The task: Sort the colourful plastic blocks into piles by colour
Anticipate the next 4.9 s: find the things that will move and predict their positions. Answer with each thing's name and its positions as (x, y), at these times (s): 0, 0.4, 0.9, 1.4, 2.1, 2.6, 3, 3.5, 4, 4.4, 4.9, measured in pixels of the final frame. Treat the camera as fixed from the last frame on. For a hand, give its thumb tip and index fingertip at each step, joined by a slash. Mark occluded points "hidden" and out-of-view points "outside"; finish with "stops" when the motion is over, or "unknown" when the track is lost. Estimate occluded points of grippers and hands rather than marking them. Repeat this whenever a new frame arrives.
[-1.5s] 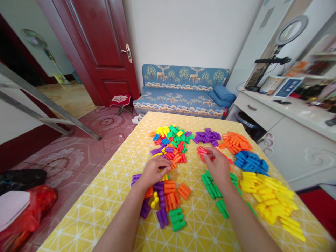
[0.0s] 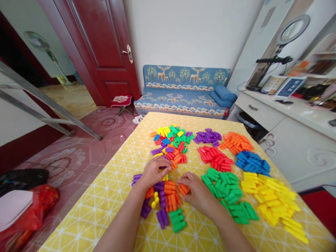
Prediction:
orange plastic block: (183, 188) (182, 179) (182, 179) (181, 180) (183, 176) (226, 145) (243, 142) hidden hidden hidden hidden
orange plastic block: (170, 187) (170, 187) (172, 186) (173, 172) (167, 158) (166, 158) (167, 159) (167, 159) (174, 166) (178, 168) (178, 170)
left hand: (171, 168)/(173, 170) (171, 169)/(174, 170) (169, 194)/(173, 179) (174, 180)/(175, 172) (168, 162)/(166, 160) (168, 162)/(165, 160) (168, 162)/(166, 159) (168, 164)/(168, 158) (171, 171)/(176, 161) (175, 173)/(177, 163) (176, 176)/(179, 165)
right hand: (186, 196)/(175, 184) (181, 183)/(179, 173) (182, 183)/(178, 173) (180, 183)/(178, 173) (181, 178)/(182, 169) (224, 148)/(227, 144) (242, 141)/(246, 142) (228, 142)/(228, 138) (175, 174)/(177, 162) (180, 170)/(180, 164) (182, 169)/(180, 164)

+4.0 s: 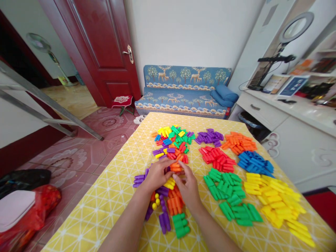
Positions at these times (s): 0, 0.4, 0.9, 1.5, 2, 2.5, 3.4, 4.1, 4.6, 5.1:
orange plastic block: (176, 167) (179, 169) (180, 171) (179, 169) (178, 169) (178, 171) (178, 169) (179, 170) (190, 165) (219, 152)
yellow plastic block: (170, 183) (170, 183) (170, 183) (177, 184) (182, 190) stops
left hand: (172, 171)/(178, 161) (177, 174)/(179, 164) (178, 177)/(181, 166) (178, 174)/(182, 163) (179, 172)/(181, 169) (176, 170)/(182, 167) (177, 173)/(178, 171) (179, 177)/(178, 168) (175, 170)/(177, 170) (174, 169)/(176, 170)
right hand: (176, 175)/(179, 163) (181, 171)/(182, 164) (183, 170)/(182, 165) (180, 171)/(180, 164) (181, 171)/(176, 174) (179, 172)/(177, 172) (177, 174)/(180, 164) (181, 172)/(181, 166) (194, 169)/(197, 164) unknown

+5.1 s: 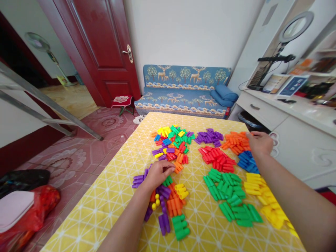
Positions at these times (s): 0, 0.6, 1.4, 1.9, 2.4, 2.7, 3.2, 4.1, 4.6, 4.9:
orange plastic block: (220, 151) (244, 140) hidden hidden hidden hidden hidden hidden hidden hidden
left hand: (174, 169)/(176, 170) (174, 169)/(177, 170) (174, 170)/(177, 169) (177, 173)/(177, 167) (177, 175)/(182, 164) (176, 172)/(177, 164) (175, 170)/(174, 166) (172, 165)/(168, 151) (176, 171)/(178, 161) (175, 170)/(180, 160)

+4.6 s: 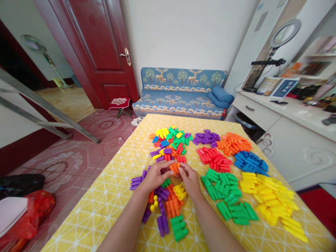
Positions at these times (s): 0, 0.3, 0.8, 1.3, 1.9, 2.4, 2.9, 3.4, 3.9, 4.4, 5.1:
orange plastic block: (175, 167) (176, 166) (176, 168) (174, 168) (184, 161) (230, 155) (262, 151) (257, 153) (254, 150) (238, 140) hidden
right hand: (180, 168)/(178, 165) (176, 171)/(176, 164) (176, 172)/(177, 163) (175, 172)/(176, 163) (187, 163)/(190, 157) unknown

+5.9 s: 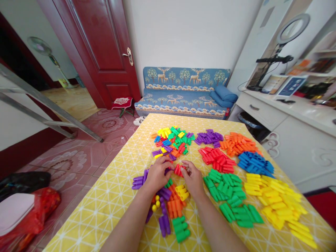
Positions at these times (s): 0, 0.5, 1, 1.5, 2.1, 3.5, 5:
red plastic block: (179, 170) (184, 168) (189, 162) (189, 162) (204, 151) hidden hidden
yellow plastic block: (182, 192) (182, 192) (182, 192) (182, 192) (182, 192) (176, 187) (181, 191)
left hand: (170, 171)/(174, 170) (168, 170)/(173, 171) (168, 170)/(173, 171) (168, 170)/(173, 171) (168, 170)/(173, 171) (144, 144)/(152, 143) (181, 148)/(184, 146)
right hand: (183, 168)/(182, 162) (186, 171)/(182, 166) (196, 165)/(194, 162) (188, 167)/(187, 161) (206, 153)/(207, 148) (165, 187)/(164, 171) (183, 171)/(175, 168)

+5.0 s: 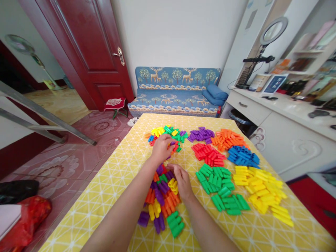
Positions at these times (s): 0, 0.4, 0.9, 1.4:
red plastic block: (174, 146) (169, 154) (163, 165) (161, 168)
red plastic block: hidden hidden (170, 162) (177, 165)
left hand: (174, 146)/(176, 143) (174, 154)/(180, 152) (165, 167)/(165, 160) (165, 168)/(167, 165)
right hand: (176, 167)/(168, 165) (176, 167)/(168, 166) (171, 168)/(170, 164) (177, 167)/(178, 164)

